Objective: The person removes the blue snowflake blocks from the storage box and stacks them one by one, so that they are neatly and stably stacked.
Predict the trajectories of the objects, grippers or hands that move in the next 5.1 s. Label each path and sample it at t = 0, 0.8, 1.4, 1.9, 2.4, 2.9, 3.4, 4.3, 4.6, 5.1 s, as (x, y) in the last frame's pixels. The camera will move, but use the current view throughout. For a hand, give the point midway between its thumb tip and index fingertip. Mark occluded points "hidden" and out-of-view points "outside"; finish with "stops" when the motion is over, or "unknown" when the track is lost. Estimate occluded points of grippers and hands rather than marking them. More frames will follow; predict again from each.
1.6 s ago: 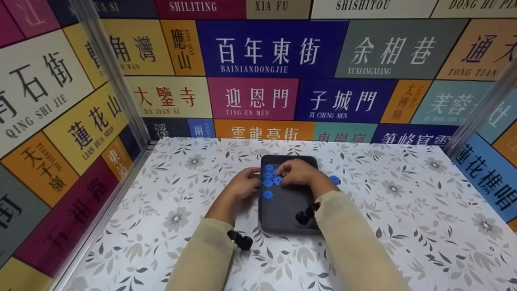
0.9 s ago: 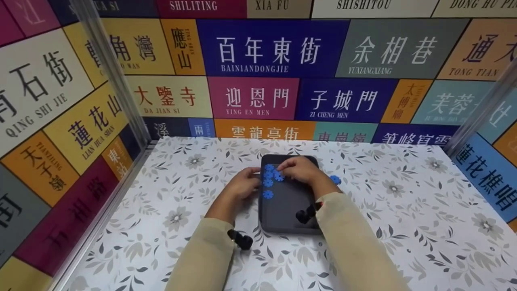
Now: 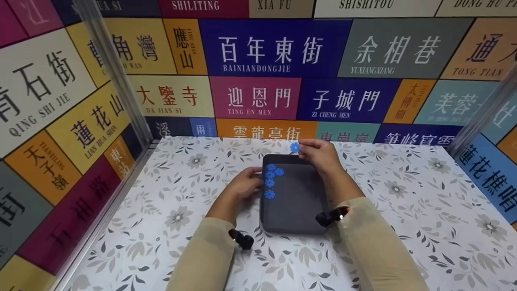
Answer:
blue snowflake block: (295, 148) (332, 166) (337, 176) stops
right hand: (304, 141) (339, 159) (346, 168) (346, 169) (345, 170) (345, 169) (333, 160) (300, 149) (293, 144) (295, 150)

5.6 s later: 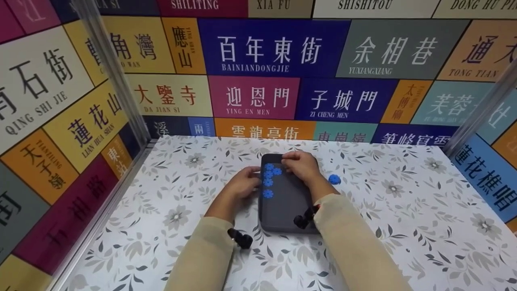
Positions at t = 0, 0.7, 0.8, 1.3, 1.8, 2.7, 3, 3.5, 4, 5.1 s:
blue snowflake block: (276, 171) (276, 171) (276, 171) (276, 171) (277, 170) (274, 166) (275, 158) (276, 147) (302, 158) (335, 175)
right hand: (287, 156) (284, 155) (284, 155) (281, 165) (281, 166) (282, 159) (283, 151) (283, 141) (311, 151) (344, 169)

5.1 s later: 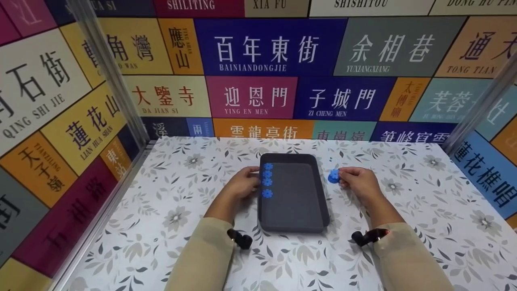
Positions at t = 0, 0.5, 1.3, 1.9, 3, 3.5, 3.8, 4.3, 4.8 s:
right hand: (343, 168) (343, 169) (344, 163) (311, 149) (277, 149) (273, 172) (274, 179) (274, 188) (276, 185)

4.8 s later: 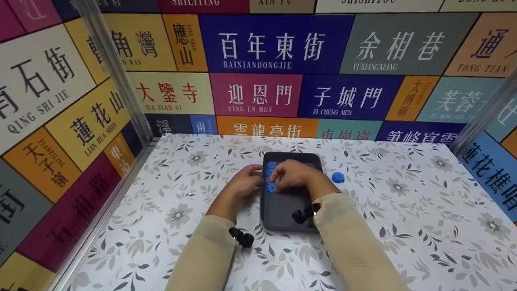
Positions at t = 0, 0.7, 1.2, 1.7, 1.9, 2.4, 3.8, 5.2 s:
blue snowflake block: (271, 187) (274, 162) (297, 163) (332, 165) (337, 168) (339, 174) stops
right hand: (279, 183) (281, 156) (306, 156) (341, 159) (345, 162) (348, 168) (348, 168) (288, 144)

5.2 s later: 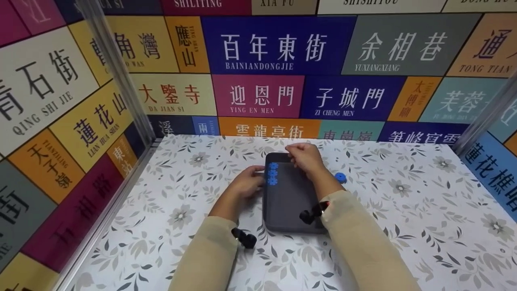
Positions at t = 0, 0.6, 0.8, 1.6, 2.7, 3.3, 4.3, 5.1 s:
blue snowflake block: (272, 181) (272, 181) (272, 181) (271, 180) (270, 175) (274, 156) (330, 158) (342, 173)
right hand: (290, 145) (284, 159) (279, 165) (278, 176) (277, 168) (280, 148) (338, 151) (349, 166)

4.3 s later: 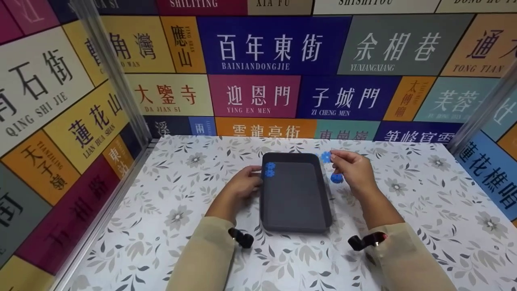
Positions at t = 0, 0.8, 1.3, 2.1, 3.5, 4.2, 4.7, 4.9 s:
blue snowflake block: (326, 158) (338, 173) stops
right hand: (335, 150) (346, 165) (345, 165) (345, 167) (292, 145) (286, 149) (276, 160) (276, 163)

